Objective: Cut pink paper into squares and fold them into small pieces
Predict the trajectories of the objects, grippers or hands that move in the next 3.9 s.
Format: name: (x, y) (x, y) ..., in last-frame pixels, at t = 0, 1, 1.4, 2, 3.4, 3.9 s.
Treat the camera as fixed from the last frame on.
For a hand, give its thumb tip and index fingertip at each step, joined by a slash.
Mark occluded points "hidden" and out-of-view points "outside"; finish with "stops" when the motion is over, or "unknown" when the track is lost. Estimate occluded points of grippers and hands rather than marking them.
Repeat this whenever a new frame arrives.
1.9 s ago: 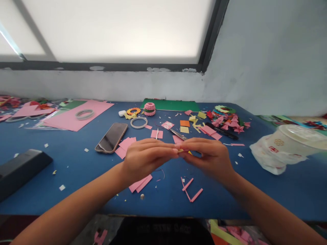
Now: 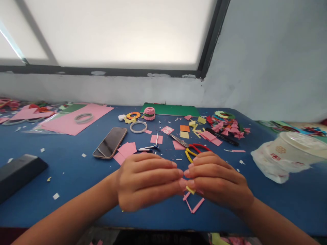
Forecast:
folded pink and yellow paper piece: (188, 187) (185, 192) (189, 189) (189, 192) (189, 184) (185, 178)
left hand: (178, 192)/(183, 190) (179, 188)/(178, 190) (182, 184)/(180, 185) (179, 191)/(180, 189) (177, 184)/(182, 186) (176, 181)/(182, 179)
right hand: (192, 184)/(189, 188) (190, 187)/(186, 193) (193, 184)/(188, 188) (192, 187)/(193, 194) (198, 178)/(192, 185) (193, 172)/(188, 181)

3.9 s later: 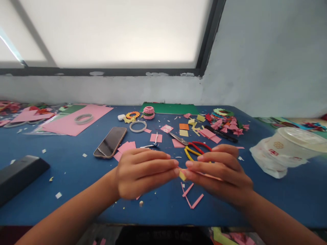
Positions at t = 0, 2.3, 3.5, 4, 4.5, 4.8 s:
folded pink and yellow paper piece: (182, 174) (179, 175) (173, 164) (180, 174) stops
blue and silver drawing compass: (152, 145) (152, 145) (154, 143) (230, 115) (238, 167) (237, 167)
left hand: (174, 177)/(179, 175) (168, 177)/(168, 178) (162, 167)/(166, 168) (167, 178)/(169, 179) (169, 178)/(171, 176) (167, 180)/(173, 180)

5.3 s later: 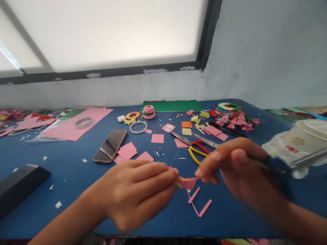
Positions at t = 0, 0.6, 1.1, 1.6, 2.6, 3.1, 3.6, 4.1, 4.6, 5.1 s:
folded pink and yellow paper piece: (186, 183) (184, 179) (180, 173) (178, 158) (176, 153) (174, 156) (173, 157) (164, 145) (174, 159) (174, 159)
blue and silver drawing compass: (273, 165) (236, 196) (231, 196) (224, 181) (216, 171) (214, 175) (210, 178) (201, 154) (207, 147) hidden
pink paper square: (146, 157) (146, 157) (146, 157) (146, 157) (146, 157) (146, 157) (146, 157) (146, 157) (146, 157) (138, 170)
left hand: (167, 194)/(177, 193) (164, 195)/(177, 194) (166, 189)/(180, 188) (172, 162)/(175, 161) (175, 156)/(180, 155) (176, 159)/(180, 157) (176, 160)/(180, 161) (160, 140)/(163, 137) (144, 159)/(148, 150) (143, 164)/(148, 153)
right hand: (236, 155)/(218, 164) (186, 187)/(212, 178) (183, 176)/(209, 178) (184, 168)/(205, 162) (179, 156)/(202, 158) (177, 159)/(198, 161) (174, 161)/(194, 164) (187, 143)/(193, 143) (205, 137)/(199, 134) (197, 138)/(196, 138)

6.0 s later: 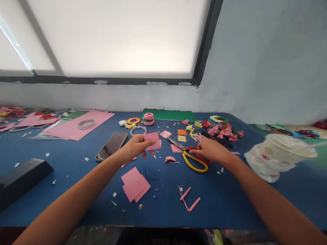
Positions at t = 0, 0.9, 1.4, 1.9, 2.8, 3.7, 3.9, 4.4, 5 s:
scissors with red and yellow handles: (186, 150) (185, 137) (185, 142) (185, 142) (185, 142) (186, 144) (187, 144) (187, 144) (189, 141)
pink paper square: (152, 142) (154, 148) (155, 148) (155, 148) (156, 149) stops
left hand: (158, 141)/(156, 148) (160, 144)/(156, 154) (159, 145)/(157, 155) (158, 145)/(158, 156) (161, 146)/(158, 156) (160, 146)/(159, 154) (160, 146)/(159, 154) (160, 146)/(158, 154) (161, 146)/(156, 158)
right hand: (190, 151)/(201, 156) (189, 146)/(197, 141) (188, 147)/(197, 142) (187, 146)/(197, 142) (186, 148)/(197, 142) (187, 148)/(197, 142) (187, 148)/(197, 143) (188, 148)/(197, 146) (188, 146)/(200, 147)

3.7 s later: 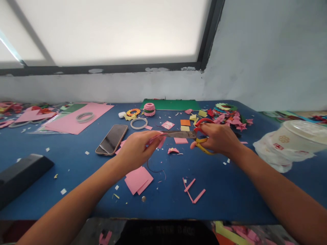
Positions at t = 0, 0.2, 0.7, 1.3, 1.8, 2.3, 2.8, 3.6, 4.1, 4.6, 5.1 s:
scissors with red and yellow handles: (194, 135) (195, 135) (194, 135) (195, 131) (194, 136) (192, 139) (192, 140) stops
pink paper square: (159, 140) (159, 140) (160, 140) (158, 141) (158, 143) (162, 146) (162, 147) (163, 148) stops
left hand: (161, 138)/(160, 147) (161, 138)/(160, 147) (161, 138)/(159, 147) (162, 138)/(157, 150) (164, 139)/(150, 152) (165, 143)/(165, 150) (165, 144)/(163, 152) (165, 146)/(164, 153) stops
right hand: (191, 139)/(201, 133) (191, 139)/(201, 133) (191, 139)/(201, 136) (191, 137)/(205, 138) (190, 142)/(199, 138) (189, 145)/(197, 138) (190, 145)/(198, 137) (191, 144)/(198, 138) (189, 145)/(197, 136) (189, 146)/(199, 139) (189, 146)/(198, 142)

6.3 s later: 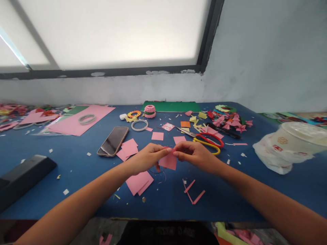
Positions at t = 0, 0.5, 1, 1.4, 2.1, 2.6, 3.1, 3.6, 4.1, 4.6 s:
pink paper square: (168, 159) (170, 162) (169, 165) (169, 166) (170, 166) (172, 161) (176, 170) (175, 166) (176, 165) (179, 169)
left hand: (173, 149)/(175, 159) (174, 155)/(171, 163) (163, 163)/(169, 164) (160, 162)/(166, 169) (159, 163)/(165, 169) (169, 156)/(168, 160) (170, 178)/(170, 175) (174, 174)/(171, 173) (174, 170)/(171, 173) (175, 162)/(175, 161)
right hand: (174, 153)/(173, 155) (174, 156)/(172, 154) (174, 161)/(170, 164) (177, 167)/(169, 168) (178, 165)/(170, 167) (175, 156)/(171, 155) (184, 168)/(182, 173) (179, 166)/(185, 169) (184, 163)/(181, 165) (181, 165)/(178, 162)

